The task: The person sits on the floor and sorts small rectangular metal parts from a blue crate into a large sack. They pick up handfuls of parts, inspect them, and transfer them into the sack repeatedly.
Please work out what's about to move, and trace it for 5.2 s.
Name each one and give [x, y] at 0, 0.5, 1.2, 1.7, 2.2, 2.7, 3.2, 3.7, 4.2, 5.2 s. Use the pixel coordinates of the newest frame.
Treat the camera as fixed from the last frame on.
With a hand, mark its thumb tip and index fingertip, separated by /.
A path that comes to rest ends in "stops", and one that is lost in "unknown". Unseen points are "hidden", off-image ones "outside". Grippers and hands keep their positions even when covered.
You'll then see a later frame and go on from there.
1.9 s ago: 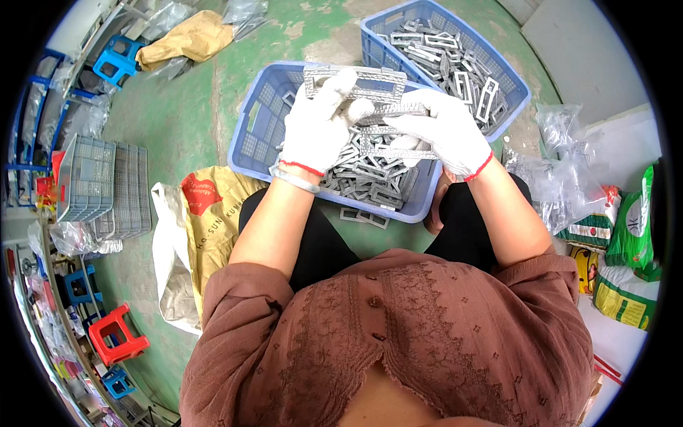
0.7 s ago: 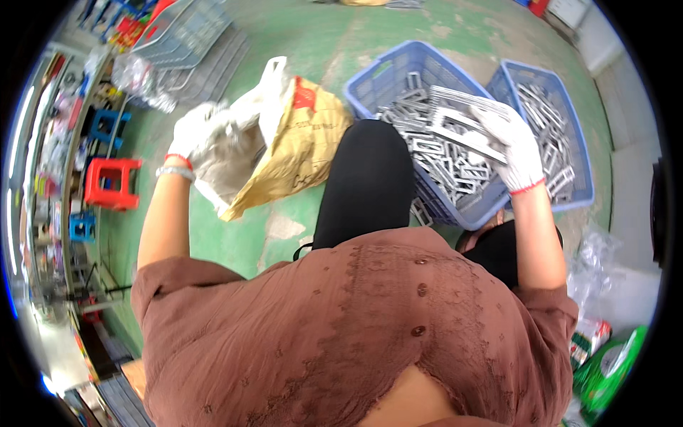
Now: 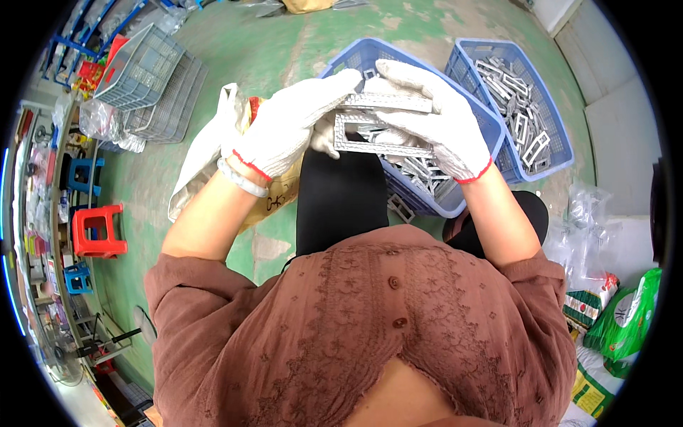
rectangular metal frame: [384, 100] [374, 96] [381, 116] [183, 129] hidden hidden hidden hidden hidden hidden
rectangular metal frame: [382, 135] [397, 145] [376, 98] [404, 106] [390, 117] [351, 108] [327, 111] hidden hidden hidden
left hand: [345, 80]/[359, 98] [351, 103]/[339, 56] [345, 123]/[343, 65] [179, 148]/[174, 143] [292, 102]/[293, 96] [324, 119]/[330, 87] [296, 142]/[291, 89] [192, 191]/[186, 183] [219, 171]/[218, 169] [250, 128]/[232, 131]
right hand: [395, 108]/[385, 73] [403, 122]/[392, 94] [428, 122]/[410, 94] [424, 88]/[421, 57] [425, 79]/[404, 55] [410, 107]/[380, 90] [381, 122]/[368, 74] [419, 140]/[415, 116] [384, 136]/[367, 119] [405, 110]/[401, 103]

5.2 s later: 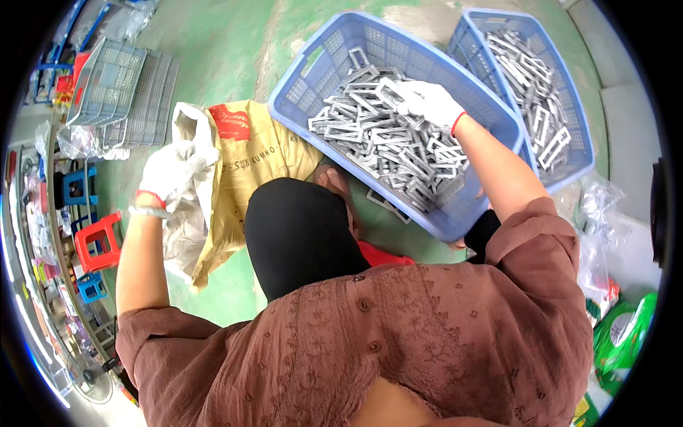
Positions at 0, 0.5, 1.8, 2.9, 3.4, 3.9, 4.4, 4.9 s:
rectangular metal frame: hidden [449, 121] [404, 150] hidden hidden hidden hidden hidden
rectangular metal frame: [396, 96] [518, 136] [516, 179] [416, 194] [407, 188] [356, 184] [368, 191] [369, 201]
rectangular metal frame: hidden [495, 121] [511, 157] [399, 181] [430, 166] [456, 154] [455, 153] [450, 157]
left hand: [209, 159]/[193, 162] [393, 95]/[416, 87] [374, 191]/[349, 82] [164, 218]/[141, 191] [401, 178]/[385, 133] [288, 199]/[306, 119] [338, 236]/[319, 130] [329, 225]/[335, 170]
right hand: [401, 106]/[396, 93] [527, 150]/[487, 94] [513, 208]/[491, 124] [417, 221]/[388, 170] [378, 233]/[399, 148] [462, 160]/[430, 139] [447, 206]/[444, 132] [446, 216]/[443, 140]

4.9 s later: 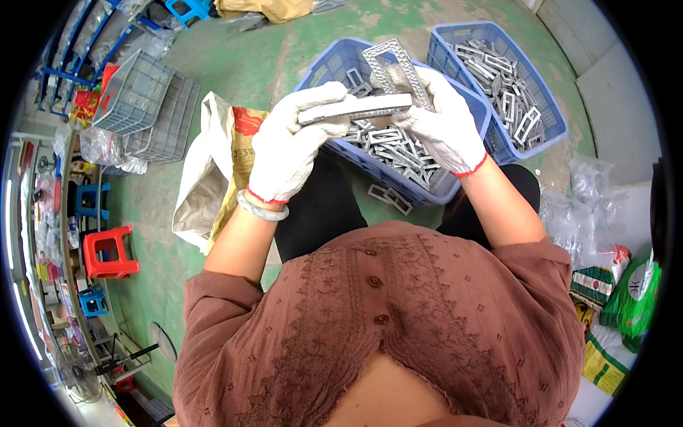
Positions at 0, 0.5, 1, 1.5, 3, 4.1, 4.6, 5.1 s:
rectangular metal frame: [398, 78] [394, 83] [395, 83] [398, 84] [384, 103] [367, 117] [375, 126] [369, 118]
left hand: [331, 125]/[334, 91] [336, 126]/[331, 83] [335, 129]/[327, 77] [328, 126]/[334, 89] [319, 116]/[324, 93] [239, 120]/[222, 94] [340, 112]/[341, 92] [344, 124]/[330, 73]
right hand: [405, 110]/[395, 75] [401, 108]/[390, 80] [403, 107]/[392, 81] [404, 113]/[397, 78] [389, 122]/[379, 103] [399, 123]/[353, 119] [439, 66]/[361, 111] [389, 148]/[378, 82]

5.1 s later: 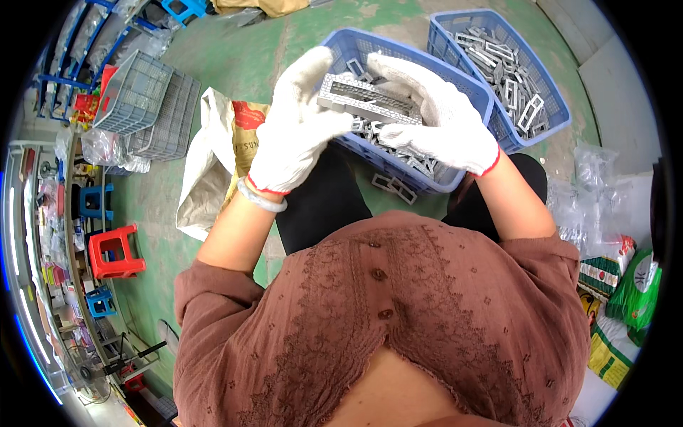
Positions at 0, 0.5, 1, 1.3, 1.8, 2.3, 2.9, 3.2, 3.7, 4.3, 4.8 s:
rectangular metal frame: [368, 102] [187, 118] hidden hidden hidden hidden hidden hidden hidden hidden hidden
rectangular metal frame: hidden hidden hidden hidden hidden [352, 91] [398, 84] [394, 89] [400, 89] [402, 96] [406, 97]
rectangular metal frame: hidden hidden hidden hidden hidden [358, 86] [406, 64] [421, 60] [438, 59] [447, 56] [459, 64]
left hand: [343, 110]/[327, 60] [180, 124]/[170, 104] [192, 173]/[183, 165] [183, 148]/[171, 141] [190, 129]/[176, 116] [237, 99]/[227, 80] [369, 75]/[368, 53] [364, 79]/[362, 56] [369, 85]/[367, 61] [377, 97]/[369, 52] [383, 108]/[377, 55]
right hand: [390, 132]/[376, 67] [404, 100]/[409, 65] [366, 135]/[358, 119] [355, 134]/[349, 120] [357, 135]/[356, 132] [360, 100]/[360, 100] [429, 78]/[397, 83] [435, 77]/[394, 78] [451, 90]/[415, 76] [439, 102]/[416, 61] [435, 107]/[431, 42]

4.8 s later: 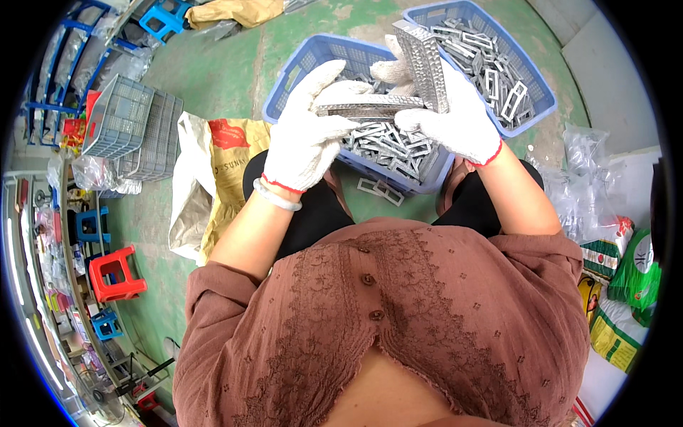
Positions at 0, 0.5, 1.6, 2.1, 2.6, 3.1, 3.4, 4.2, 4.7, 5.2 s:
rectangular metal frame: [370, 108] [359, 133] [350, 148] [348, 149] [327, 145] [337, 150] [332, 158] stops
rectangular metal frame: [423, 66] [394, 89] [391, 88] [386, 88] [570, 165] [509, 276] [499, 261] [487, 236] [476, 252] [478, 242]
small clear plastic bag of metal parts: hidden hidden hidden hidden [511, 248] [511, 248] [511, 248] [503, 237] stops
left hand: [347, 123]/[338, 66] [329, 109]/[345, 87] [353, 102]/[360, 80] [350, 97]/[360, 79] [315, 96]/[327, 88] [336, 105]/[342, 95] [333, 112]/[338, 105] [339, 113]/[344, 107] stops
right hand: [400, 116]/[392, 46] [397, 126]/[392, 59] [425, 98]/[402, 67] [423, 98]/[401, 71] [588, 171]/[585, 162] [513, 278]/[512, 279] [504, 269]/[502, 264] [492, 247]/[494, 242] [453, 267]/[467, 263] [473, 254]/[469, 255]

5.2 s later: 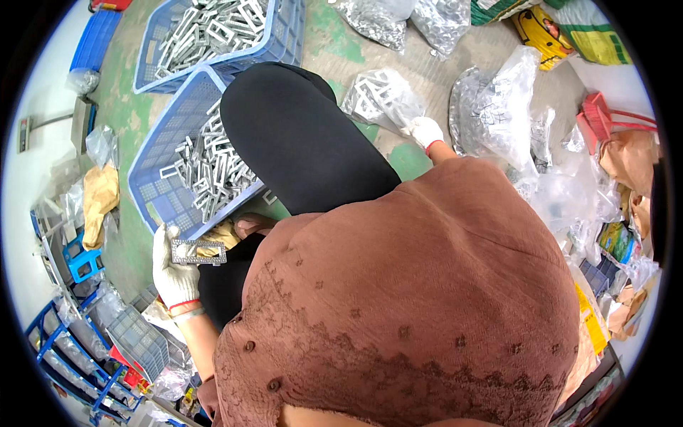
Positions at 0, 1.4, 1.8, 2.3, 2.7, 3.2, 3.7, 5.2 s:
rectangular metal frame: [197, 252] [187, 238] [188, 232] [193, 236] [195, 232] [199, 237] [201, 242] [289, 220]
small clear plastic bag of metal parts: [382, 100] [379, 78] [375, 79] [376, 89] [366, 71] [368, 89] [377, 94] hidden
left hand: [161, 238]/[163, 224] [152, 222]/[156, 211] [153, 218]/[157, 206] [157, 221]/[160, 209] [159, 221]/[162, 209] [162, 226]/[165, 214] [165, 232]/[167, 220] [272, 208]/[271, 209]
right hand: [403, 126]/[404, 130] [391, 109]/[393, 115] [393, 104]/[400, 102] [408, 127]/[412, 133] [428, 82]/[426, 90] [394, 106]/[397, 86] [403, 120]/[408, 118] [189, 106]/[198, 91]

